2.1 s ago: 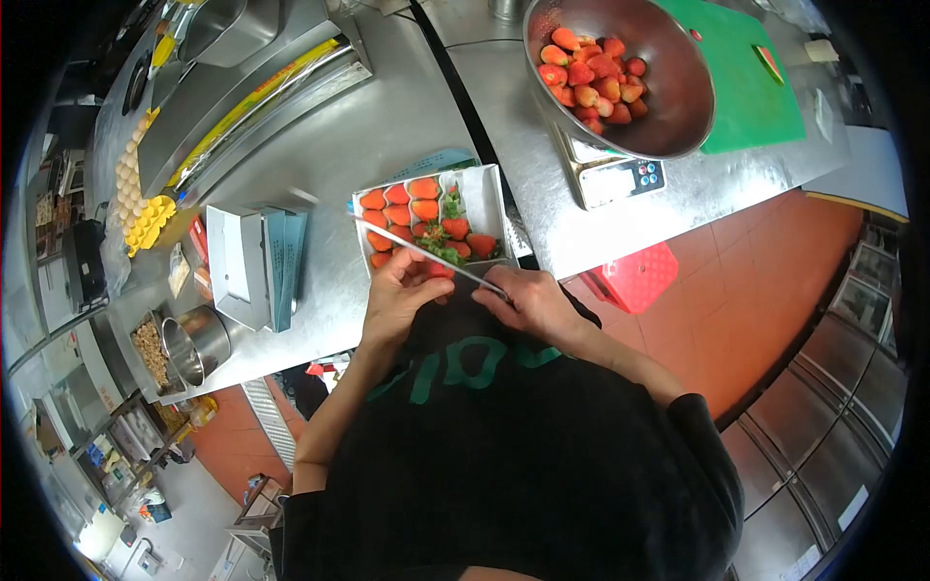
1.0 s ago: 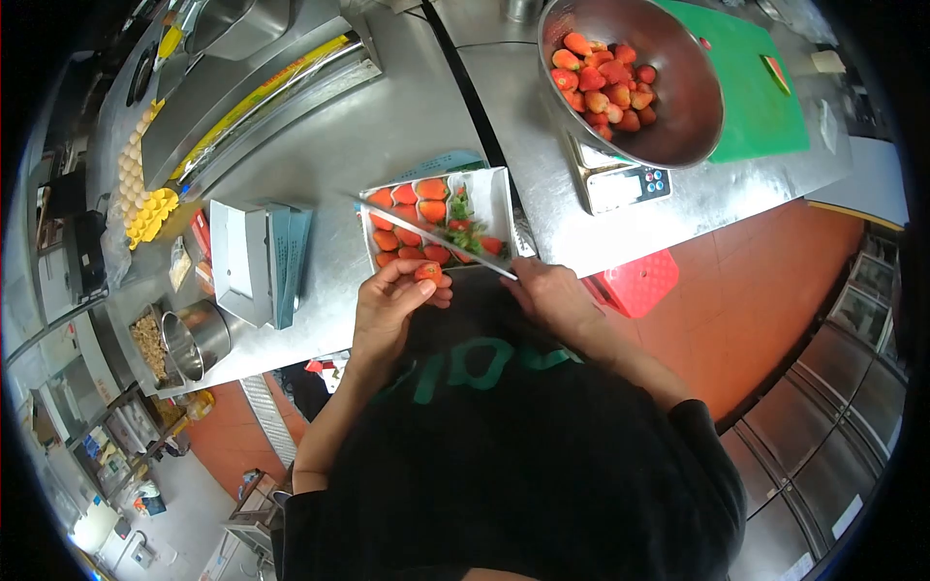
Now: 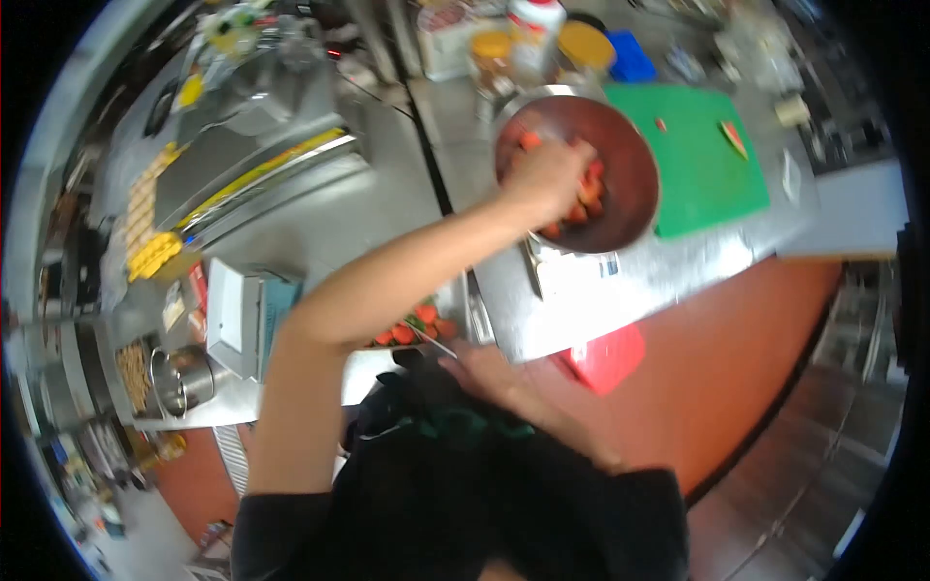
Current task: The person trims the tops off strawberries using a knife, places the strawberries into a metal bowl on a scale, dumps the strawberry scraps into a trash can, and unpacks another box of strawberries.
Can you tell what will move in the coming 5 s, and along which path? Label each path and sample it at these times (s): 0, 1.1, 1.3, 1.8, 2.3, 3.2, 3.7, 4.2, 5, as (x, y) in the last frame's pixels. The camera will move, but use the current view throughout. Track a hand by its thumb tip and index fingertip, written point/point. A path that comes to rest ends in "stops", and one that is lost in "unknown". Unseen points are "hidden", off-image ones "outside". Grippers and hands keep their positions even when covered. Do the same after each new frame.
long kitchen knife: (433, 341) (441, 332) (425, 296) (427, 285) (424, 279) (416, 262) (388, 277) (438, 269) (395, 262)
red strawberry: (399, 279) (399, 279) (399, 279) (401, 277) (397, 302) (408, 359) (412, 340) (505, 161) (505, 161)
red strawberry: (396, 295) (396, 295) (396, 295) (396, 295) (396, 295) (396, 295) (396, 295) (396, 295) (401, 348)
left hand: (585, 175)/(585, 193) (552, 115)/(559, 150) (341, 244)/(356, 244) (390, 303)/(394, 293) (405, 315)/(395, 287) (399, 370)/(399, 350) (400, 353)/(401, 321) (381, 271)/(376, 258) (417, 358)/(405, 331)
right hand: (443, 362)/(453, 351) (443, 353)/(454, 343) (457, 351)/(462, 345) (459, 352)/(469, 354) (452, 353)/(465, 348) (419, 343)/(418, 341) (440, 322)/(443, 314) (455, 324)/(454, 324) (409, 347)/(415, 330)

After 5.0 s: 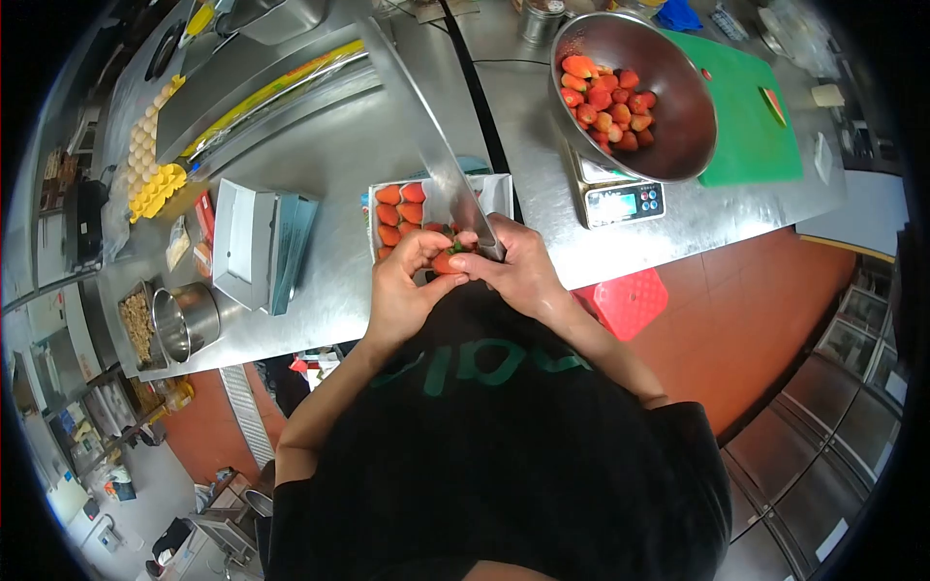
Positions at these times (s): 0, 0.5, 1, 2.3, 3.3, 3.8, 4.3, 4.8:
long kitchen knife: (443, 163) (473, 155) (384, 255) (441, 215) (395, 272) (380, 245) (440, 205) (468, 187)
red strawberry: (446, 261) (429, 265) hidden (406, 236) (429, 299) (447, 272) (470, 238) hidden
left hand: (460, 276)/(449, 243) (423, 279)/(425, 250) (435, 273)/(427, 240) (378, 235)/(405, 223) (402, 251)/(425, 264) (418, 254)/(428, 249) (439, 216)/(475, 221) (400, 177)/(403, 172)
right hand: (455, 260)/(462, 242) (476, 242)/(480, 239) (479, 293)/(475, 266) (484, 271)/(491, 258) (488, 286)/(480, 269) (478, 288)/(483, 270) (484, 266)/(486, 271) (491, 254)/(497, 270)

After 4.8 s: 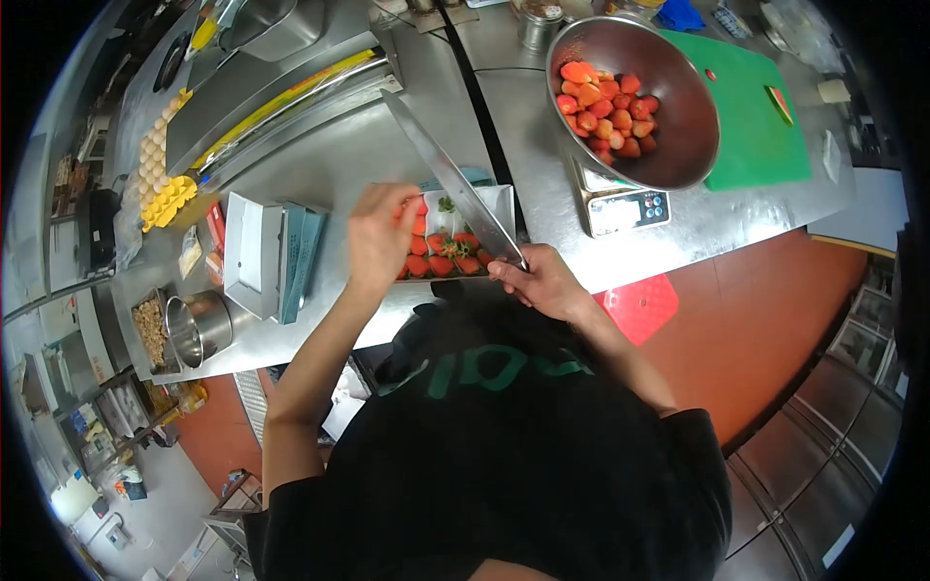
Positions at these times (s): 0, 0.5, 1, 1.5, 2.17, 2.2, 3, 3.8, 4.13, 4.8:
long kitchen knife: (468, 200) (465, 202) (469, 195) (388, 264) (385, 284) (384, 285) (461, 216) (410, 261) (423, 244) (420, 260)
red strawberry: (418, 225) (418, 225) (418, 225) (418, 225) (418, 225) (418, 225) (418, 225) (424, 277) (428, 272) (432, 279)
left hand: (400, 193)/(403, 188) (411, 210)/(411, 198) (419, 213)/(404, 195) (435, 274)/(427, 248) (436, 286)/(424, 263) (435, 286)/(424, 264) (369, 189)/(360, 178) (429, 277)/(432, 257) (424, 282)/(428, 265) (436, 291)/(434, 266)
right hand: (490, 267)/(498, 282) (490, 272)/(496, 288) (497, 277)/(502, 291) (479, 305)/(483, 283) (484, 307)/(486, 288) (482, 306)/(486, 289) (495, 286)/(505, 282) (464, 318)/(471, 310) (478, 313)/(483, 316) (472, 315)/(481, 309)

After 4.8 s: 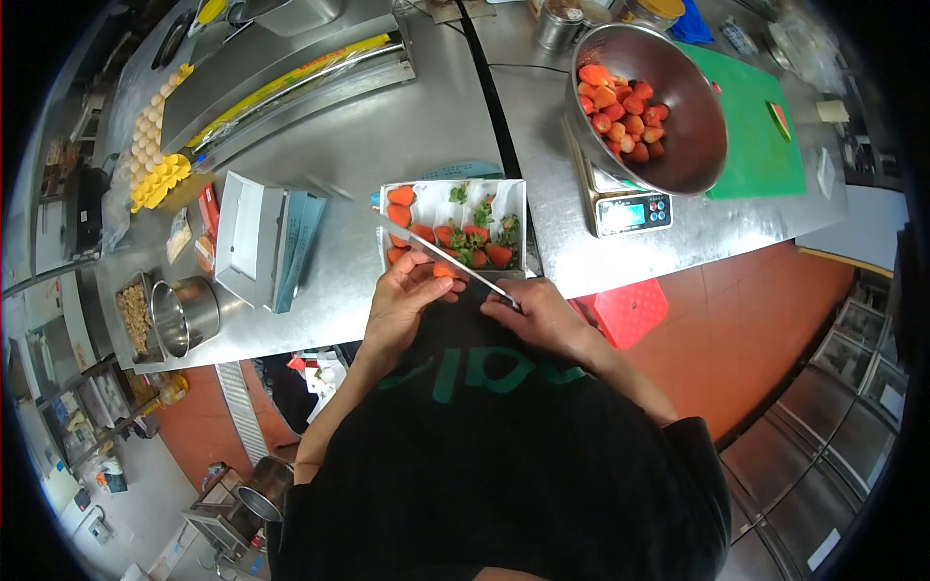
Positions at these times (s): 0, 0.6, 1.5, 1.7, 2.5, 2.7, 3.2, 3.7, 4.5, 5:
long kitchen knife: (433, 250) (443, 237) (440, 240) (403, 215) (462, 220) (463, 219) (436, 252) (442, 242) (408, 278) (462, 228)
red strawberry: (443, 270) (447, 269) (432, 272) (509, 220) hidden hidden hidden hidden hidden hidden
red strawberry: (401, 195) (401, 195) (401, 195) (401, 195) (401, 195) (412, 199) (432, 263) (429, 263) (435, 263) (438, 263)
left hand: (448, 282)/(446, 257) (442, 283)/(447, 257) (437, 283)/(434, 262) (512, 224)/(516, 214) (407, 208)/(402, 185) (409, 212)/(408, 196) (427, 253)/(424, 239) (426, 269)/(425, 252) (449, 278)/(444, 256) (446, 282)/(439, 246)
right hand: (485, 308)/(493, 302) (493, 299)/(502, 292) (509, 290)/(519, 283) (496, 290)/(497, 270) (501, 287)/(508, 283) (503, 289)/(510, 287) (486, 305)/(496, 300) (498, 311)/(507, 310) (499, 310)/(507, 293) (510, 289)/(517, 277)

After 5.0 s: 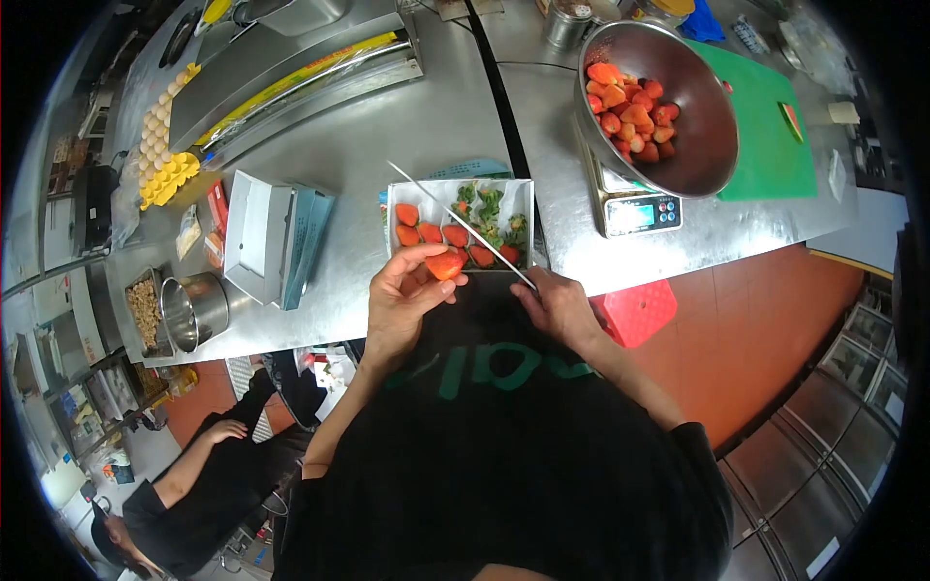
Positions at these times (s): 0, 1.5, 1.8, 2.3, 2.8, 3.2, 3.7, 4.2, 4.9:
long kitchen knife: (469, 228) (437, 257) (441, 239) (406, 271) (421, 220) (435, 208) (462, 214) (389, 301) (475, 236)
red strawberry: (407, 214) (435, 266) (438, 265) (454, 261) (473, 256) (472, 260) (470, 266) (459, 273) (460, 266)
left hand: (452, 284)/(445, 247) (435, 272)/(429, 246) (439, 278)/(435, 251) (454, 280)/(441, 250) (473, 268)/(474, 233) (502, 236)/(513, 237) (476, 273)/(479, 231) (454, 281)/(446, 260) (467, 289)/(455, 250)
right hand: (517, 290)/(524, 278) (485, 314)/(493, 307) (493, 307)/(504, 305) (500, 309)/(503, 286) (494, 289)/(506, 281) (504, 297)/(509, 281) (508, 295)/(516, 288) (507, 321)/(507, 301) (508, 294)/(516, 284)

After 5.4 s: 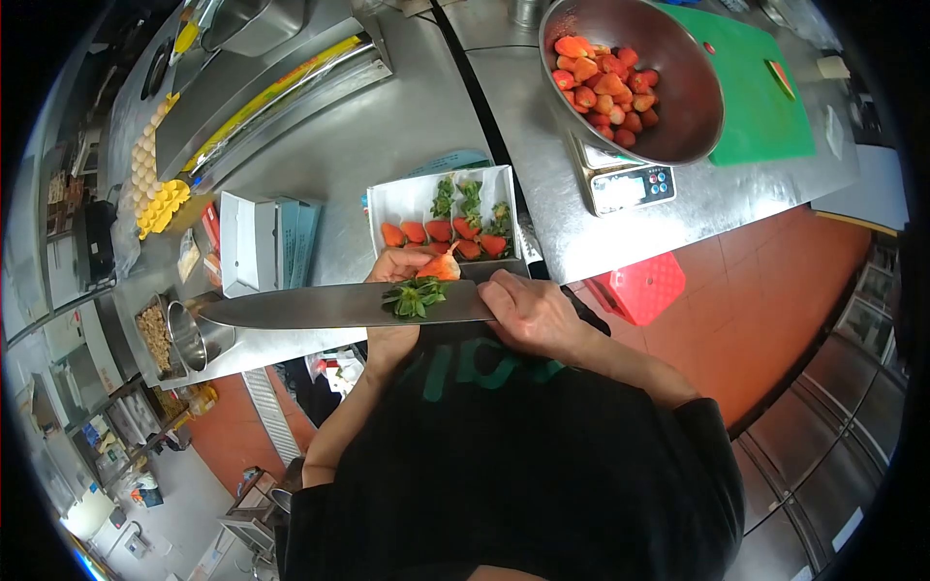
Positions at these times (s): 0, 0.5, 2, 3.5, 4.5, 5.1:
long kitchen knife: (375, 304) (389, 286) (430, 216) (384, 276) (383, 297) (428, 240)
red strawberry: (414, 231) (414, 231) (389, 226) hidden (424, 269) (417, 294)
left hand: (441, 282)/(425, 260) (434, 290)/(409, 267) (391, 240)/(386, 229) (431, 284)/(423, 260) (417, 284)/(424, 252) (413, 304)/(420, 281)
right hand: (490, 308)/(489, 291) (493, 299)/(495, 286) (483, 284)/(497, 283) (483, 303)/(488, 282) (482, 306)/(487, 294) (497, 284)/(507, 276)

